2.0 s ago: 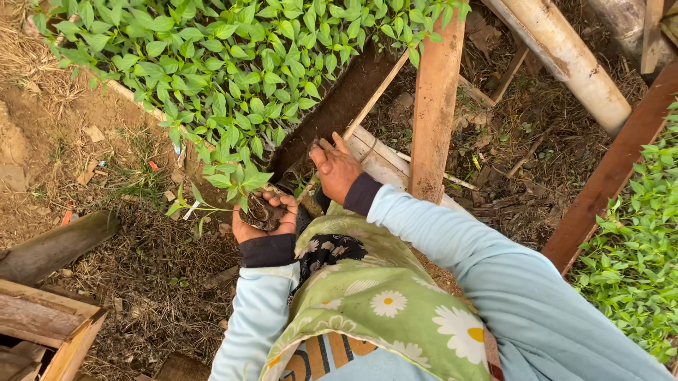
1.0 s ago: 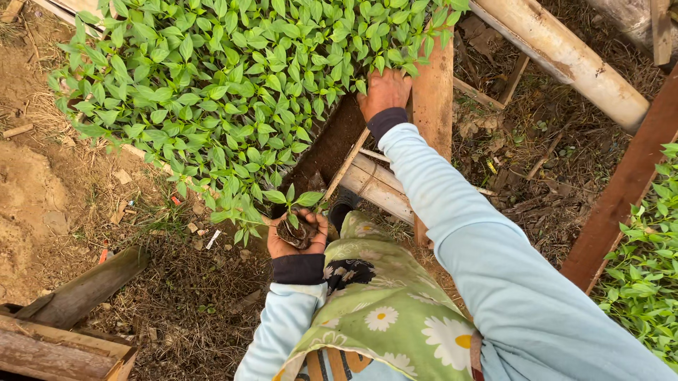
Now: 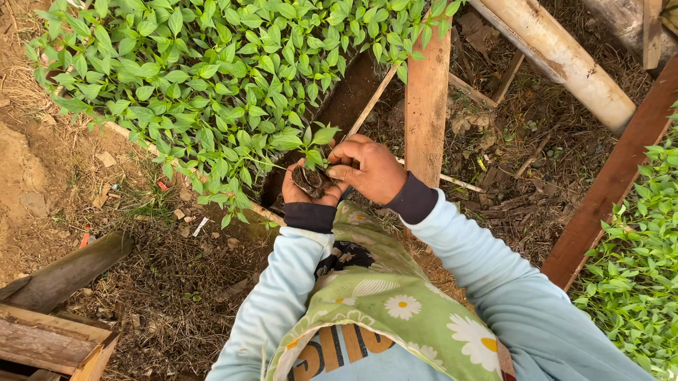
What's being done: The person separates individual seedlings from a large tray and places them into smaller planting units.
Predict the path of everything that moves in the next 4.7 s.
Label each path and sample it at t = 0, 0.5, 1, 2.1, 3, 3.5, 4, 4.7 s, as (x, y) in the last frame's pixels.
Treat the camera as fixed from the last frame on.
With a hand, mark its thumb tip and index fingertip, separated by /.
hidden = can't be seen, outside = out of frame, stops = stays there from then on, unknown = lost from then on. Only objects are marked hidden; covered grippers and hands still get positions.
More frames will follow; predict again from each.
bunch of green seedlings in soil sleeves: (311, 173) (304, 183) (259, 220) (293, 198) (306, 187) (305, 188) (302, 198) (293, 201)
left hand: (303, 154)/(322, 149) (291, 167)/(316, 160) (251, 214)/(263, 199) (282, 194)/(295, 184) (293, 182)/(311, 165) (293, 185)/(306, 174) (290, 195)/(303, 184) (279, 195)/(294, 177)
right hand: (331, 166)/(331, 156) (330, 157)/(334, 153) (320, 144)/(323, 144) (369, 60)/(377, 62) (369, 66)/(387, 62) (370, 68)/(382, 72) (372, 57)/(378, 36) (379, 54)/(389, 51)

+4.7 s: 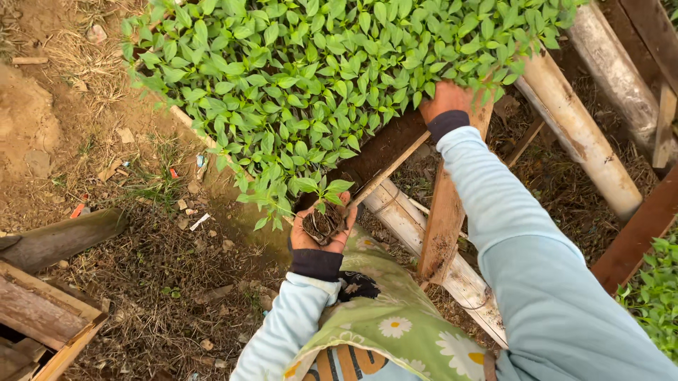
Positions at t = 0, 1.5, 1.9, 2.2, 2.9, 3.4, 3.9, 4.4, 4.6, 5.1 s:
bunch of green seedlings in soil sleeves: (323, 216) (387, 149) (407, 173) (402, 202) (461, 301) outside outside outside outside outside
left hand: (312, 207)/(328, 193) (369, 140)/(382, 139) (404, 150)/(422, 159) (388, 163)/(420, 192) (476, 273)/(479, 288) outside/(530, 370) outside outside outside outside
right hand: (427, 100)/(436, 99) (419, 136)/(420, 132) (450, 165)/(442, 162) (435, 202)/(435, 204) (509, 335)/(509, 321) outside outside outside outside outside

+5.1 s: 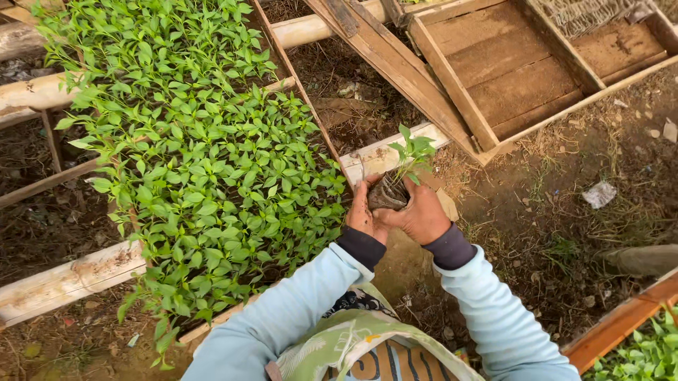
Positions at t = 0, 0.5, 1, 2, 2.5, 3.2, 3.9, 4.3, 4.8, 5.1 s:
bunch of green seedlings in soil sleeves: (393, 184) (393, 78) (294, 37) (266, 74) (265, 80) (275, 71) hidden hidden hidden hidden
left hand: (365, 175)/(379, 170) (337, 95)/(332, 89) (300, 81)/(288, 75) (281, 97)/(268, 95) (292, 121)/(277, 106) (329, 245)/(314, 236) outside outside outside outside
right hand: (369, 213)/(401, 176) (372, 109)/(394, 71) (310, 65)/(296, 27) (289, 90)/(279, 75) (285, 84)/(285, 81) (287, 77)/(284, 73) (244, 307)/(243, 314) outside outside outside

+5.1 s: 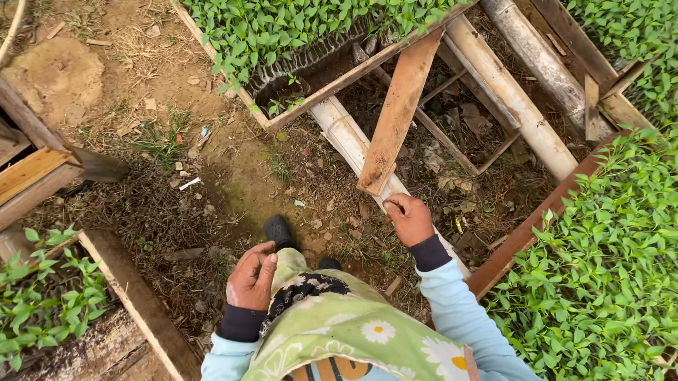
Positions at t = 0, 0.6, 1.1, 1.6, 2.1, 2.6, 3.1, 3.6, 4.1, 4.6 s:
bunch of green seedlings in soil sleeves: hidden hidden (373, 56) (338, 59) (344, 78) (353, 81) (327, 75) (291, 80) (259, 98) (255, 99)
left hand: (272, 257)/(271, 271) (260, 120)/(261, 123) (302, 100)/(306, 103) (343, 77)/(338, 66) (341, 97)/(342, 83) (344, 93)/(350, 95) (320, 65)/(332, 73) (293, 68)/(295, 78) (260, 87)/(263, 95) (260, 90)/(259, 97)
right hand: (388, 205)/(385, 205) (370, 55)/(370, 53) (364, 61)/(370, 61) (342, 53)/(343, 52) (329, 84)/(340, 64) (345, 69)/(352, 69) (351, 41)/(350, 39) (374, 50)/(378, 53) (328, 60)/(334, 70) (319, 89)/(313, 80)

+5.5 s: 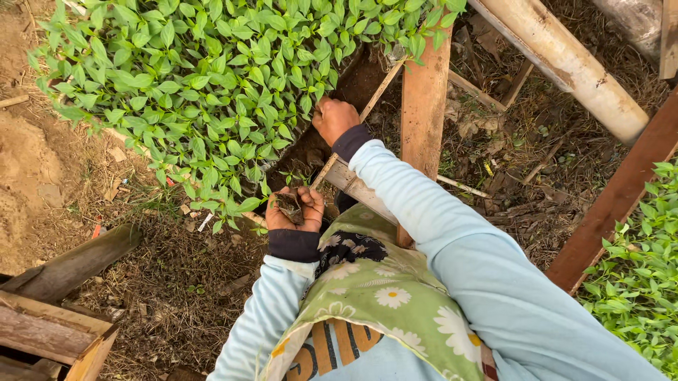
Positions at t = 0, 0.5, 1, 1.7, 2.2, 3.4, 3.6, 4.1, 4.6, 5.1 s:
bunch of green seedlings in soil sleeves: (286, 205) (289, 191) (297, 178) (272, 196) (278, 198) (278, 201) (276, 196) (314, 202) (400, 227) (542, 322)
left hand: (283, 189)/(289, 196) (284, 175)/(299, 162) (289, 169)/(296, 156) (261, 184)/(273, 178) (265, 191)/(282, 177) (263, 195)/(277, 177) (258, 193)/(275, 170) (301, 194)/(324, 183) (358, 208)/(381, 197) (473, 291)/(514, 280)
right hand: (316, 114)/(320, 111) (315, 117)/(319, 121) (318, 177)/(317, 156) (322, 151)/(322, 149) (301, 122)/(308, 111) (302, 125)/(303, 123) (316, 118)/(317, 124) (332, 197)/(340, 181) (388, 294)/(421, 229) (549, 380)/(588, 334)

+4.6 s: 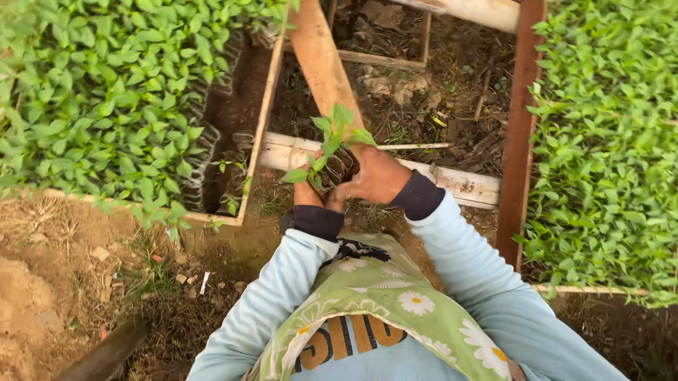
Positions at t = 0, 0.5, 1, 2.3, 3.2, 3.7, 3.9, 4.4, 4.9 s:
bunch of green seedlings in soil sleeves: (334, 161) (494, 183) (554, 218) (635, 238) outside outside outside outside outside
left hand: (301, 171)/(321, 156) (428, 191)/(458, 164) (501, 197)/(520, 190) (595, 229)/(597, 219) outside outside outside outside (673, 101)/(657, 81)
right hand: (321, 197)/(339, 143) (511, 218)/(533, 170) (543, 257)/(581, 215) (670, 273)/(663, 234) outside outside outside outside outside

